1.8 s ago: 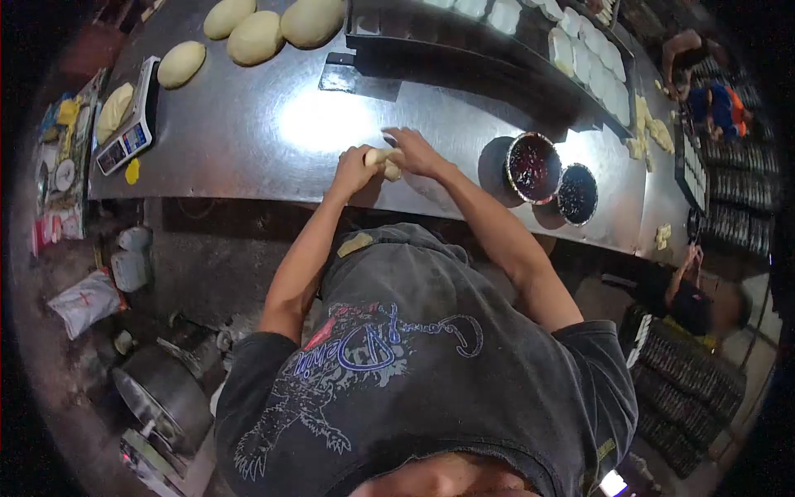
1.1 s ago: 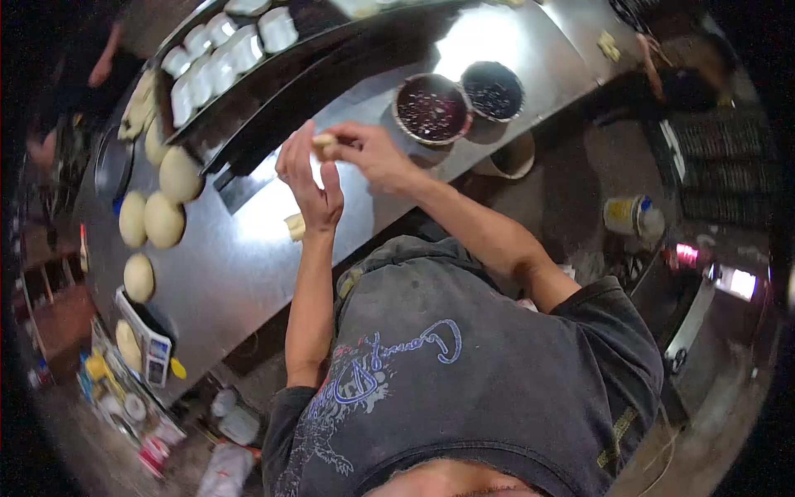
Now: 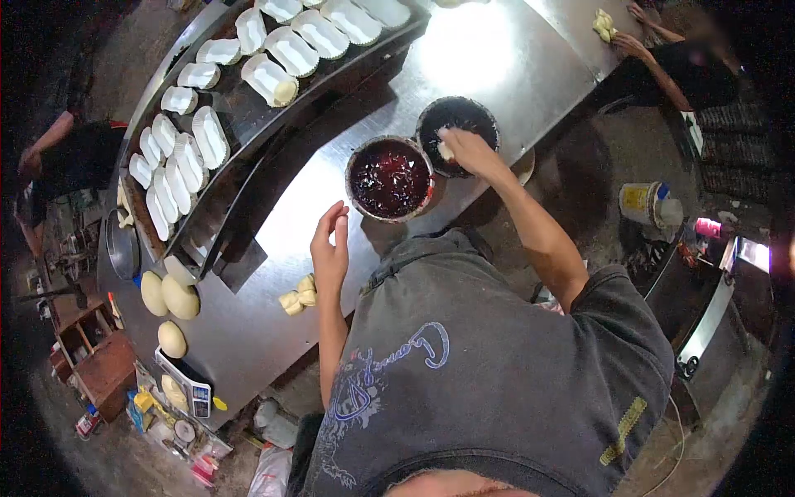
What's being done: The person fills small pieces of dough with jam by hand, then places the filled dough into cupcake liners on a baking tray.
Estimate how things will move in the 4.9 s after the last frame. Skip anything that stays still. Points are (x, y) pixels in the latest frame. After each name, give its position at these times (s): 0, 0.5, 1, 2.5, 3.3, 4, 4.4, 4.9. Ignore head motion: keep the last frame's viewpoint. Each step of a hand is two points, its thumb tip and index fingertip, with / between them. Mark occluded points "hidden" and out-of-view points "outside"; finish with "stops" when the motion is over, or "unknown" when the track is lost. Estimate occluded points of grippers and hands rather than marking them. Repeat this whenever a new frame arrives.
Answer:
small dough piece: (446, 148) (373, 164) (317, 293) (282, 292) (261, 68) (255, 74) stops
small dough piece: (307, 285) (307, 285) (307, 285) hidden hidden (310, 297) (337, 281) (325, 260)
left hand: (343, 218)/(340, 204) (375, 217)/(370, 188) (297, 336)/(300, 311) (233, 311)/(273, 299) (211, 283)/(195, 267) (295, 317)/(277, 310) (307, 303)/(278, 295) (296, 298)/(266, 286)
right hand: (442, 130)/(451, 146) (402, 140)/(364, 149) (306, 316)/(315, 316) (269, 310)/(253, 294) (238, 83)/(232, 72) (299, 306)/(291, 301) (332, 299)/(326, 293) (319, 288)/(313, 277)

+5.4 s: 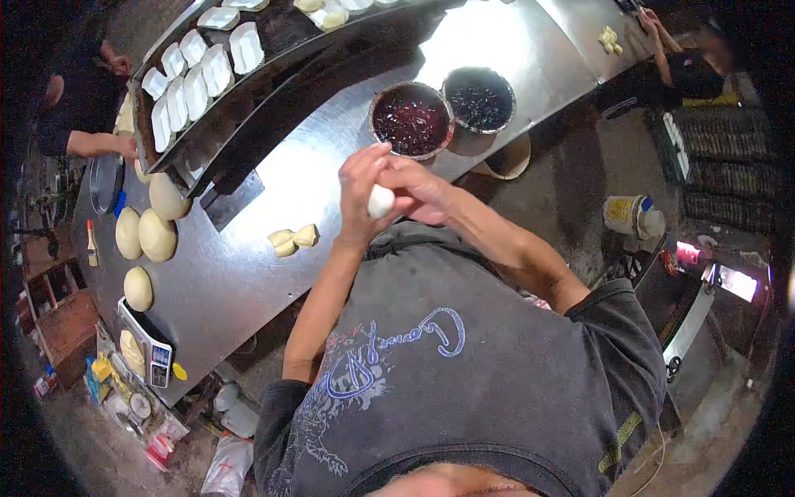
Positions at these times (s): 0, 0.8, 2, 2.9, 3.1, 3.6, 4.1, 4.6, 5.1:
small dough piece: (380, 200) (390, 127) (341, 193) (305, 210) (312, 212) (312, 185) outside (359, 3) (359, 3)
left hand: (415, 200)/(382, 159) (355, 137)/(348, 123) (304, 191)/(282, 161) (284, 242)/(283, 214) (266, 224)/(298, 219) (283, 177)/(303, 160) (265, 169)/(265, 151) (225, 249)/(227, 240) (290, 257)/(269, 249)
right hand: (371, 175)/(355, 168) (391, 92)/(381, 106) (330, 213)/(316, 191) (290, 242)/(287, 224) (299, 253)/(289, 232) (291, 176)/(291, 179) outside (329, 69)/(331, 69) (305, 255)/(290, 244)

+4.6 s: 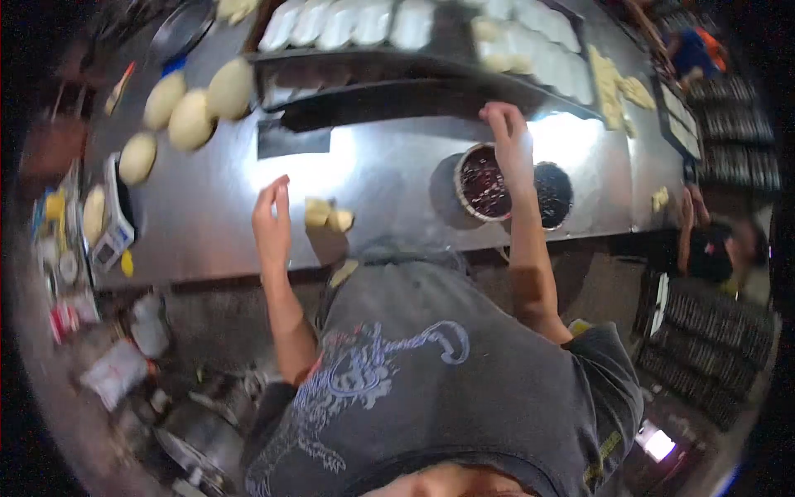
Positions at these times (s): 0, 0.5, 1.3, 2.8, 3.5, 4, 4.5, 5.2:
small dough piece: (340, 220) (337, 220) (372, 235) (538, 198) (480, 166) (401, 213) (387, 224) (424, 182)
left hand: (281, 188)/(284, 179) (318, 229)/(302, 208) (365, 197)/(366, 158) (501, 180)/(502, 162) (485, 178)/(479, 161) (391, 209)/(393, 217) (377, 198)/(404, 205) (419, 148)/(436, 178)
right hand: (490, 110)/(485, 108) (335, 236)/(329, 218) (377, 265)/(377, 231) (547, 190)/(541, 198) (496, 198)/(497, 172) (419, 206)/(405, 197) (384, 239)/(396, 226) (427, 168)/(438, 158)

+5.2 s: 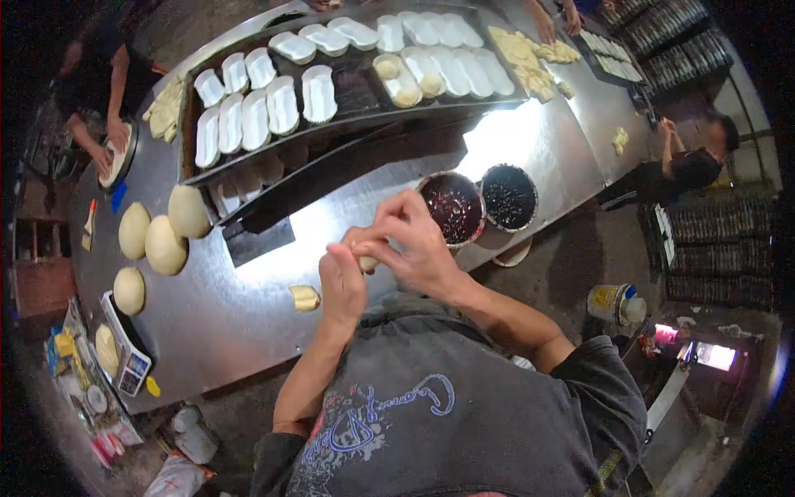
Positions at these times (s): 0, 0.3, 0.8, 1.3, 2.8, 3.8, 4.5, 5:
small dough piece: (368, 260) (393, 226) (419, 63) stops
small dough piece: (306, 303) (306, 303) (306, 303) (306, 303) (305, 303) (450, 233) (457, 253) (462, 216)
small dough piece: (303, 292) (303, 292) (303, 292) (303, 292) (302, 285) (272, 258) (290, 255) (290, 255)
left hand: (347, 236)/(378, 250) (403, 206)/(396, 186) (509, 214)/(541, 192) (588, 459)/(685, 448) (288, 327)/(285, 320) (296, 274)/(267, 257) (467, 277)/(449, 222) (404, 229)/(411, 234)
right hand: (365, 247)/(370, 235) (381, 206)/(371, 212) (424, 64)/(424, 51) (375, 265)/(368, 255) (309, 297)/(303, 279) (453, 238)/(453, 222) (459, 235)/(454, 239) (464, 200)/(459, 204)

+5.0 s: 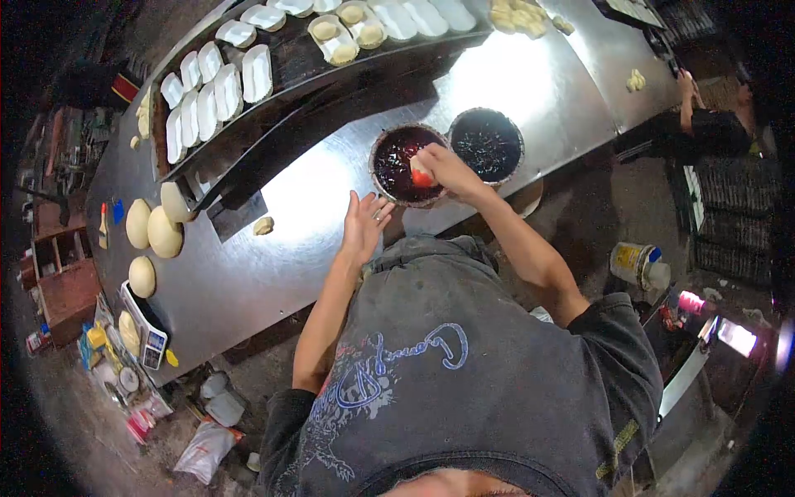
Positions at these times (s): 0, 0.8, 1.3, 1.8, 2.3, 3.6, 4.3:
small dough piece: (421, 171) (362, 170) (308, 245) (277, 276) (293, 224) (402, 30) (402, 30)
small dough piece: (263, 226) (263, 226) (263, 226) (263, 226) (263, 226) (268, 229) (306, 255)
left hand: (355, 191)/(374, 194) (351, 188)/(344, 161) (286, 258)/(290, 233) (255, 253)/(282, 247) (274, 249)/(278, 217) (269, 234)/(262, 223) (301, 300)/(291, 241)
right hand: (417, 154)/(418, 158) (383, 189)/(371, 152) (313, 247)/(313, 241) (263, 315)/(259, 305) (275, 238)/(279, 227) (359, 59)/(362, 56) (307, 241)/(305, 225)

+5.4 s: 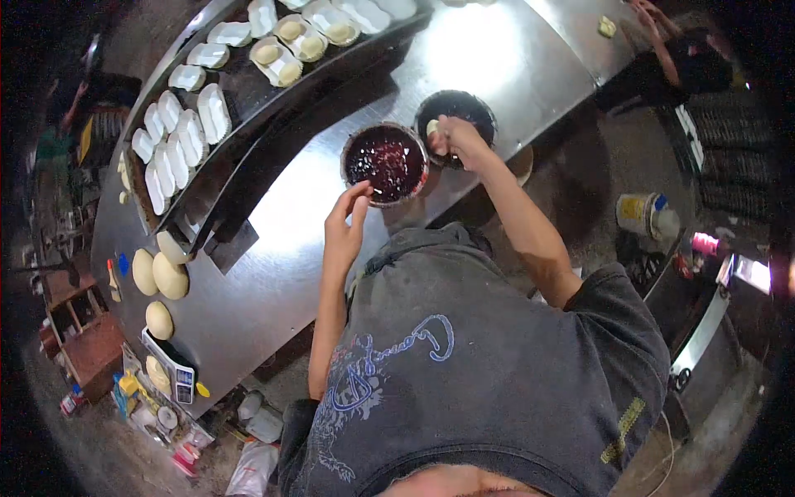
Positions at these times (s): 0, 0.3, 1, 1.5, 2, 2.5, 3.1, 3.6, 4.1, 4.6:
small dough piece: (435, 130) (363, 127) (291, 244) (239, 327) (223, 332) (293, 275) outside (287, 9) hidden hidden
left hand: (363, 198)/(366, 185) (362, 165)/(359, 145) (310, 221)/(318, 220) (243, 296)/(262, 280) (235, 301)/(245, 279) (284, 254)/(307, 237) (258, 211)/(258, 194) (250, 215)/(255, 203) (359, 477)/(365, 439) outside
right hand: (439, 117)/(430, 131) (400, 94)/(367, 107) (311, 216)/(302, 205) (265, 307)/(269, 289) (246, 313)/(238, 303) (300, 232)/(302, 224) (282, 3)/outside (304, 112)/(299, 104) (326, 222)/(321, 215) (329, 284)/(325, 276)

